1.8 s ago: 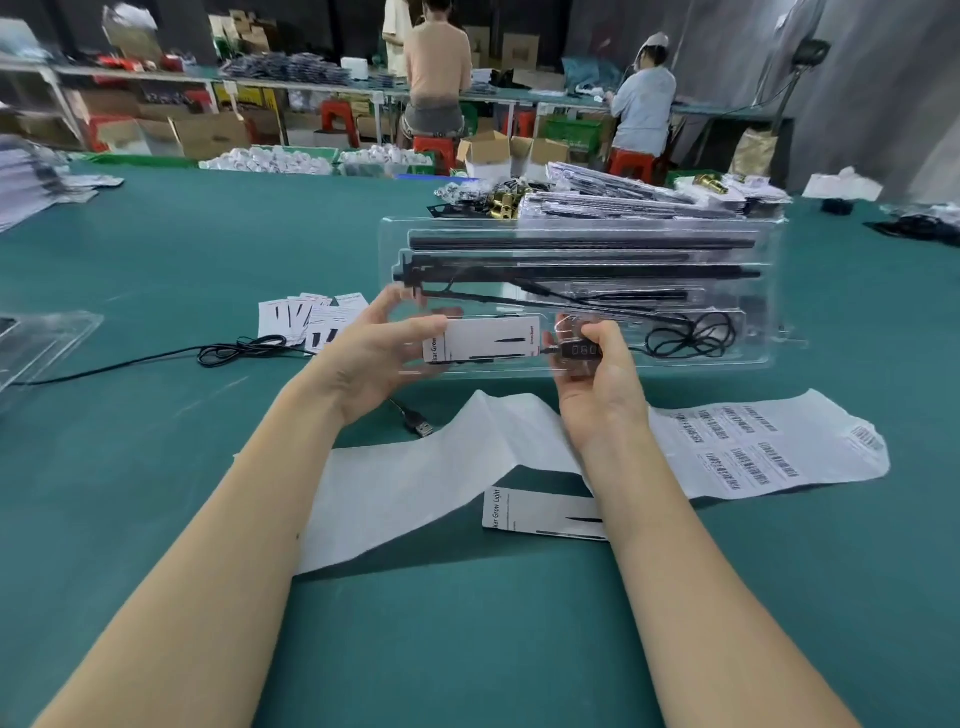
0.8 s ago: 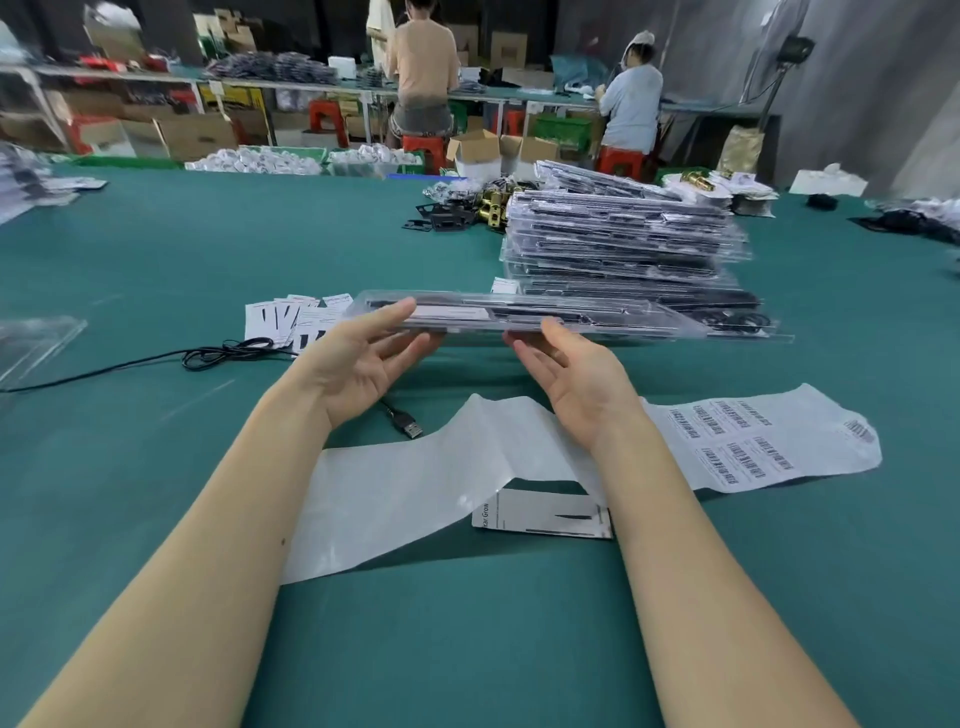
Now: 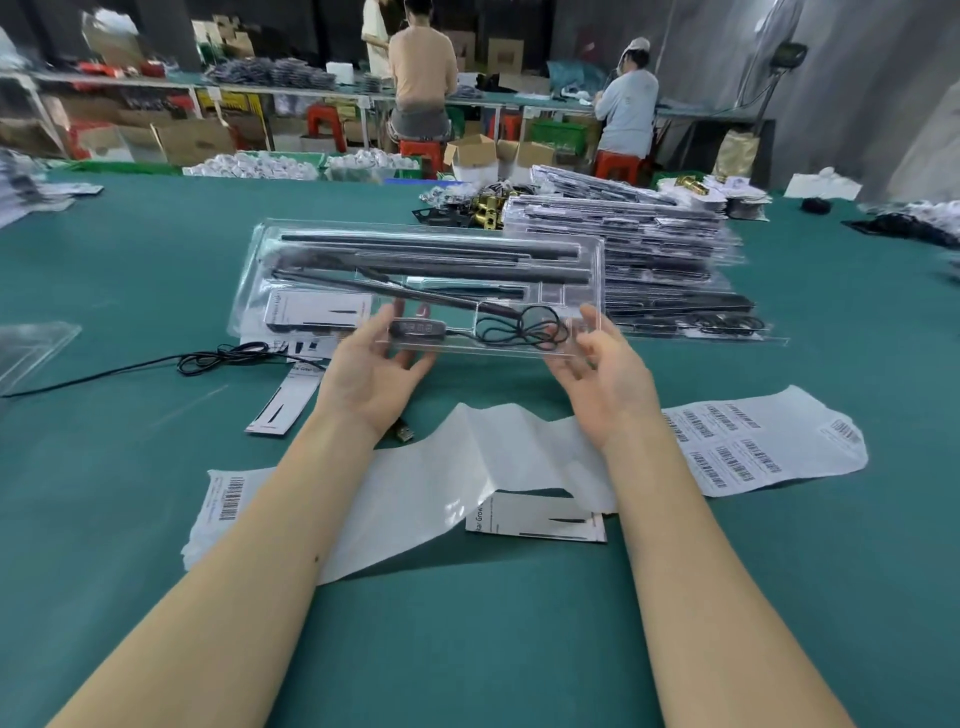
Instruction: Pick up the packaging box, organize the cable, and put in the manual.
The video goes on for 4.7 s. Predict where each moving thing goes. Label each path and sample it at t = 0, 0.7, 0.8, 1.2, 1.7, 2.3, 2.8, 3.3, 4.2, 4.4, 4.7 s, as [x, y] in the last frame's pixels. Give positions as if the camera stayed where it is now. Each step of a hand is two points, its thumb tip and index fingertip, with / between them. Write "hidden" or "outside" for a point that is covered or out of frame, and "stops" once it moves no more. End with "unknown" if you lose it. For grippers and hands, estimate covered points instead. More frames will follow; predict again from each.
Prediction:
clear plastic blister package with black lamp and cable: [420, 288] [421, 281] [420, 282] [428, 284] [433, 282] [362, 267] [456, 129] [487, 276] [524, 319] [518, 327] [518, 317]
left hand: [396, 307]/[410, 308] [423, 337]/[412, 306] [425, 341]/[416, 307] [437, 349]/[420, 316] [443, 346]/[424, 313] [372, 246]/[362, 261] [461, 302]/[435, 322] [423, 311]/[406, 297] [369, 312]/[378, 313] [362, 302]/[364, 317] [401, 308]/[399, 309]
right hand: [577, 348]/[575, 310] [576, 357]/[579, 334] [577, 358]/[579, 335] [583, 361]/[584, 344] [588, 366]/[593, 340] [472, 340]/[482, 304] [532, 283]/[537, 256] [507, 311]/[504, 318] [672, 318]/[668, 320] [672, 316]/[657, 327] [596, 314]/[653, 317]

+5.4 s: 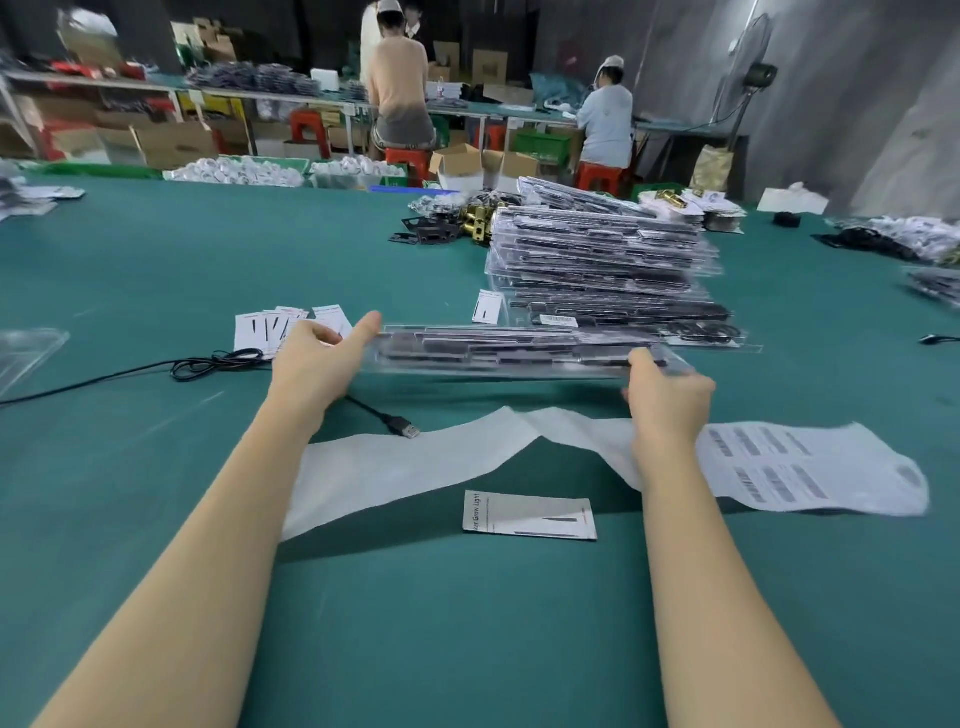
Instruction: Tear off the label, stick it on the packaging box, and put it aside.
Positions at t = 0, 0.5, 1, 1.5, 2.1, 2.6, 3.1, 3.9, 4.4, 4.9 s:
clear plastic blister package with black lamp and cable: [522, 353] [506, 371] [516, 361] stops
long white backing strip of barcode labels: [562, 428] [613, 467] [484, 449] [413, 433] [390, 454] [381, 471] [391, 503] [387, 518] [398, 530] [417, 550]
small white barcode label: hidden hidden hidden hidden hidden hidden hidden hidden [566, 346] [520, 311]
left hand: [377, 313]/[348, 346] [617, 440]/[601, 440] [446, 429]/[471, 392] [377, 363]/[391, 354] [509, 357]/[512, 366] [512, 361]/[529, 359] [516, 356]/[520, 359] [510, 368]/[521, 360] [496, 370]/[498, 355] [494, 331]/[499, 344]
right hand: [639, 356]/[659, 367] [643, 356]/[673, 357] [577, 348]/[574, 354] [521, 432]/[527, 395] [523, 371]/[526, 353] [512, 350]/[519, 347] [524, 351]/[523, 342] [520, 363]/[511, 364] [575, 345]/[566, 340] [532, 308]/[527, 302]

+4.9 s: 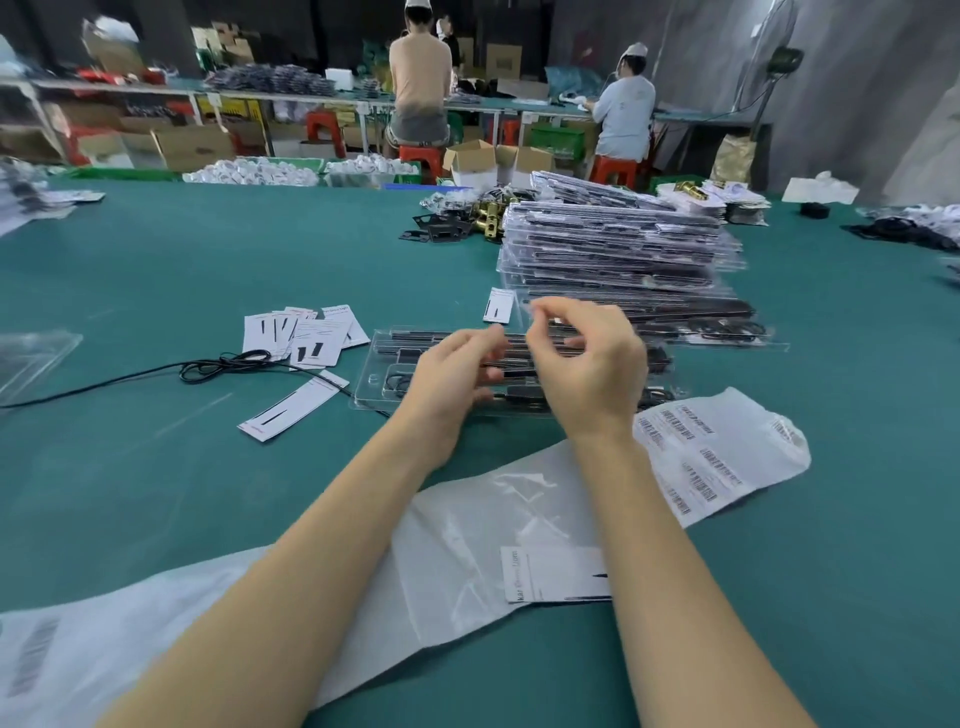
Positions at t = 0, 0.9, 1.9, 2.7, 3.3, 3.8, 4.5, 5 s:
clear plastic blister package with black lamp and cable: [518, 371] [518, 371] [506, 374] [540, 346] [567, 382] stops
small white barcode label: [531, 311] [479, 332] [521, 322] [552, 298] [488, 357] [480, 372] [480, 378] [480, 380]
left hand: [504, 331]/[509, 345] [468, 331]/[457, 343] [383, 352]/[354, 375] [435, 356]/[405, 330] [425, 356]/[424, 343] [433, 379]/[446, 375] [436, 387]/[463, 390] [434, 388]/[461, 395]
right hand: [544, 307]/[538, 301] [503, 311]/[500, 313] [543, 326]/[540, 327] [569, 307]/[572, 303] [507, 348]/[507, 352] [497, 359]/[500, 367] [497, 365]/[496, 372] [496, 369]/[497, 373]

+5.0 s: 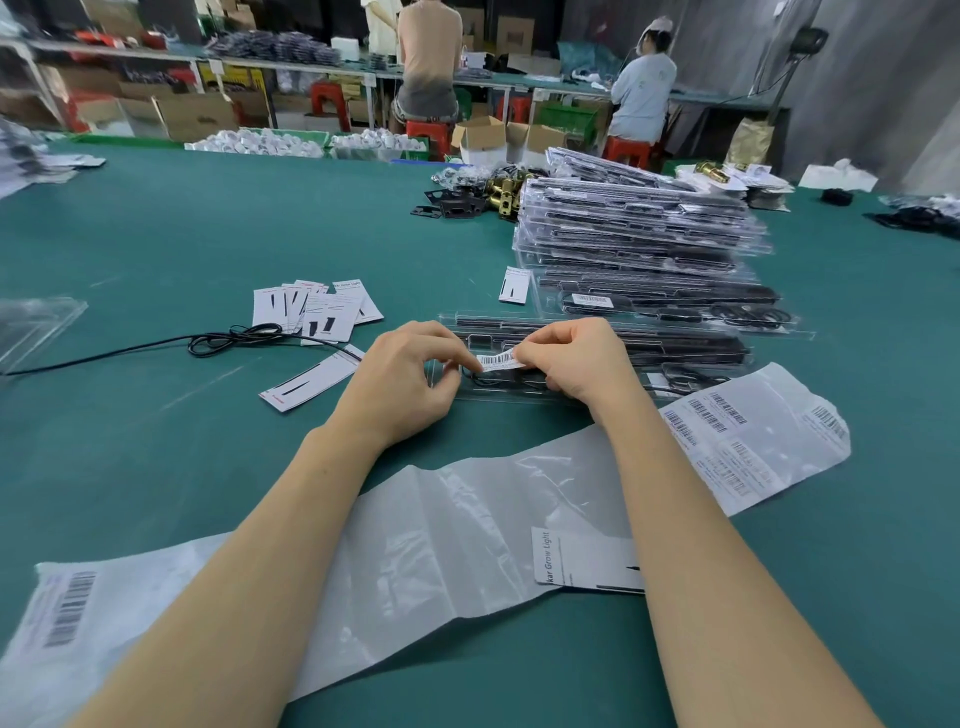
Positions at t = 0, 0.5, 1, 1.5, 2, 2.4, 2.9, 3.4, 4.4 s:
clear plastic blister package with black lamp and cable: [621, 360] [621, 360] [621, 360] [621, 360] [621, 360] [616, 352] [627, 341] [560, 275] [570, 282]
small white barcode label: [499, 360] [501, 363] [506, 365] [507, 364] [505, 367] [501, 365] [511, 348] [444, 292] [435, 288]
left hand: [451, 367]/[480, 375] [455, 372]/[484, 375] [449, 366]/[494, 374] [434, 365]/[469, 372] [446, 366]/[495, 365] [451, 343]/[421, 344] [458, 322]/[454, 328] [399, 288]/[402, 299] [400, 283]/[412, 286]
right hand: [516, 350]/[517, 353] [519, 353]/[520, 354] [544, 331]/[535, 322] [481, 388]/[478, 349] [500, 386]/[502, 346] [515, 375]/[518, 355] [499, 371]/[514, 341] [560, 323]/[542, 356] [667, 294]/[641, 298]

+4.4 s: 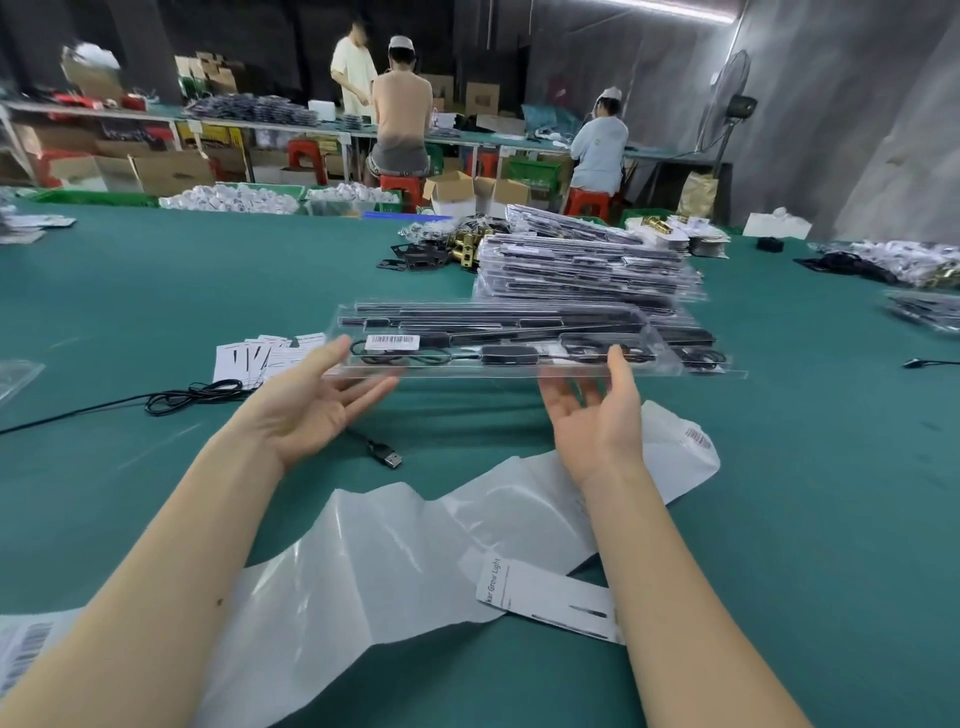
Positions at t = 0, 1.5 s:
clear plastic blister package with black lamp and cable: [504, 339] [630, 342]
small white barcode label: [391, 342] [548, 330]
left hand: [356, 339]/[369, 340] [568, 357]/[515, 316]
right hand: [602, 343]/[582, 347] [551, 370]/[543, 369]

